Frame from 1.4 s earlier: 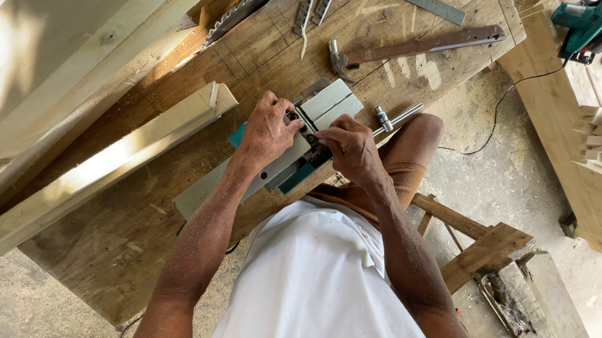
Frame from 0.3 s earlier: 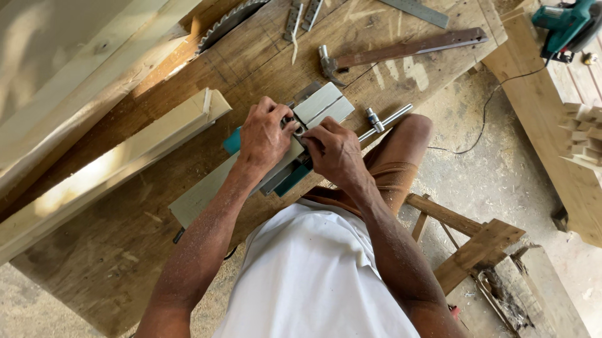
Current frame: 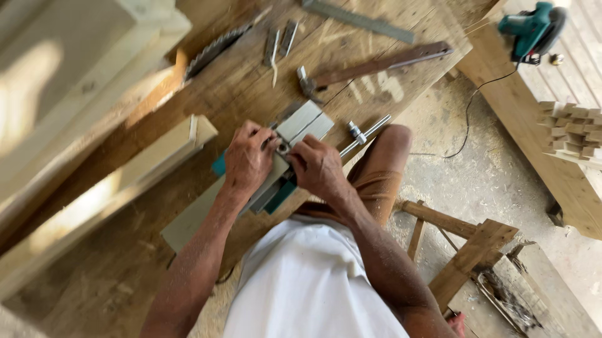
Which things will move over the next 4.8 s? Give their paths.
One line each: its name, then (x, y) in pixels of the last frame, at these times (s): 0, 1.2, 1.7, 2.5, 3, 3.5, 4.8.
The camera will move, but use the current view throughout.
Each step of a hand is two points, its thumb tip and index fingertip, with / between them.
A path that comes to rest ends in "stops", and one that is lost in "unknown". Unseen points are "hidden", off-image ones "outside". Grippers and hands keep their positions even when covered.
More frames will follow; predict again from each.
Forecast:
electric planer's cutter drum: (283, 147) (282, 150) (282, 151) (283, 154) (284, 162) (284, 162) (271, 146)
left hand: (278, 144)/(271, 138) (276, 140)/(269, 141) (272, 145)/(268, 143) (269, 146)/(272, 144) (270, 149)/(270, 149) (265, 153)/(267, 152) (268, 139)/(266, 137)
right hand: (287, 157)/(293, 157) (288, 159)/(294, 158) (301, 161)/(300, 155) (294, 154)/(299, 159) (319, 96)/(322, 101) (334, 110)/(332, 106) (278, 150)/(276, 145)

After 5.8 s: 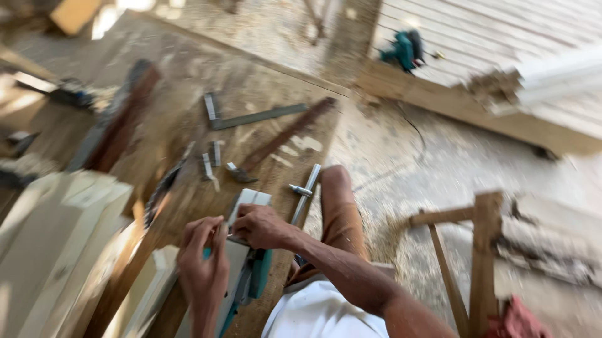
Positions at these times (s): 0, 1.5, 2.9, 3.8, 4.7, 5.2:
left hand: (221, 228)/(220, 223) (190, 210)/(182, 204) (216, 238)/(209, 230) stops
right hand: (237, 235)/(235, 231) (233, 228)/(239, 225) (240, 224)/(246, 224) (233, 225)/(240, 224) stops

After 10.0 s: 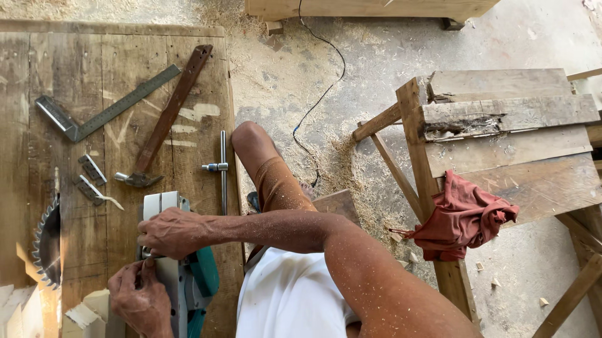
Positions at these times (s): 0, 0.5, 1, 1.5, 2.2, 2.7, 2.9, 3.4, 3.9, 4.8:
left hand: (149, 264)/(144, 268) (149, 265)/(145, 264) (148, 262)/(145, 261) (148, 262)/(142, 263) (138, 255)/(133, 257) (142, 252)/(142, 252) (139, 253)/(140, 254) (132, 257)/(136, 254) (129, 257)/(134, 255) (142, 252)/(139, 252)
right hand: (155, 252)/(153, 243) (170, 246)/(160, 245) (174, 247)/(162, 243) (168, 257)/(158, 250) (161, 253)/(162, 251) (161, 253)/(167, 248) (159, 257)/(168, 247) (154, 257)/(165, 245) (160, 253)/(165, 248) (153, 248)/(158, 243)

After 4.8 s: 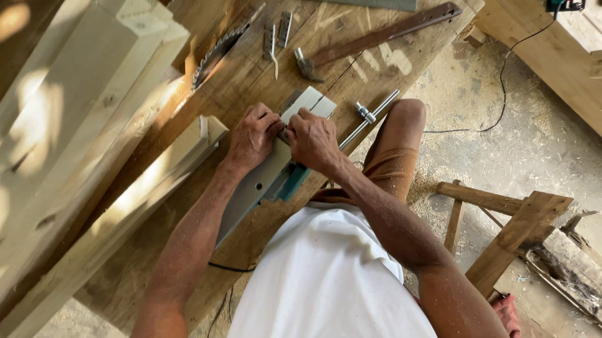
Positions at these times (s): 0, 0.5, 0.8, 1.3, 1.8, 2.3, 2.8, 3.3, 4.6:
metal try square: (372, 3) (372, 3) (340, 3) (329, 5) (293, 162) (326, 246) (337, 285) (339, 282) (342, 290)
electric planer's cutter drum: (284, 132) (283, 132) (284, 131) (288, 130) (285, 141) (291, 157) (289, 157) (291, 155) (295, 156)
left hand: (280, 129)/(278, 127) (291, 18)/(283, 18) (295, 9)/outside (256, 26)/(245, 27) (213, 159)/(195, 155) (232, 181)/(218, 180) (241, 176)/(232, 174) (244, 174)/(238, 172) (246, 175)/(238, 170)
right hand: (289, 133)/(295, 133) (283, 133)/(290, 134) (283, 133)/(287, 130) (289, 127)/(295, 129) (313, 154)/(310, 143) (322, 179)/(312, 165) (318, 179)/(311, 172) (319, 177)/(312, 171) (323, 179)/(312, 180)

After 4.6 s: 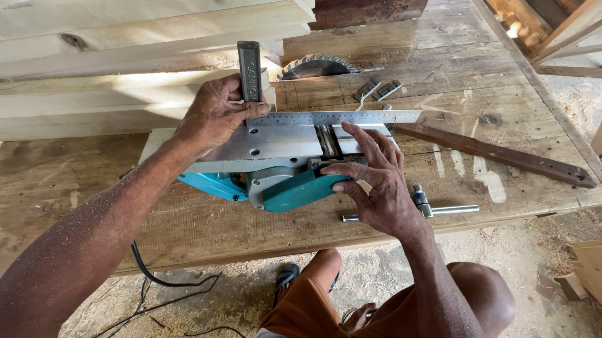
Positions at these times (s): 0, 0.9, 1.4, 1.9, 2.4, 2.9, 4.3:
metal try square: (301, 118) (302, 119) (302, 118) (303, 118) (301, 118) (300, 119) (305, 150)
left hand: (264, 113)/(263, 101) (268, 114)/(265, 104) (268, 114)/(266, 104) (268, 114)/(267, 103) (268, 115)/(266, 104) (268, 119)/(265, 106) (272, 147)/(263, 139)
right hand: (334, 192)/(324, 172) (333, 189)/(323, 171) (335, 190)/(322, 171) (364, 124)/(363, 106) (367, 121)/(363, 114) (367, 120)/(361, 114) (379, 147)/(374, 137)

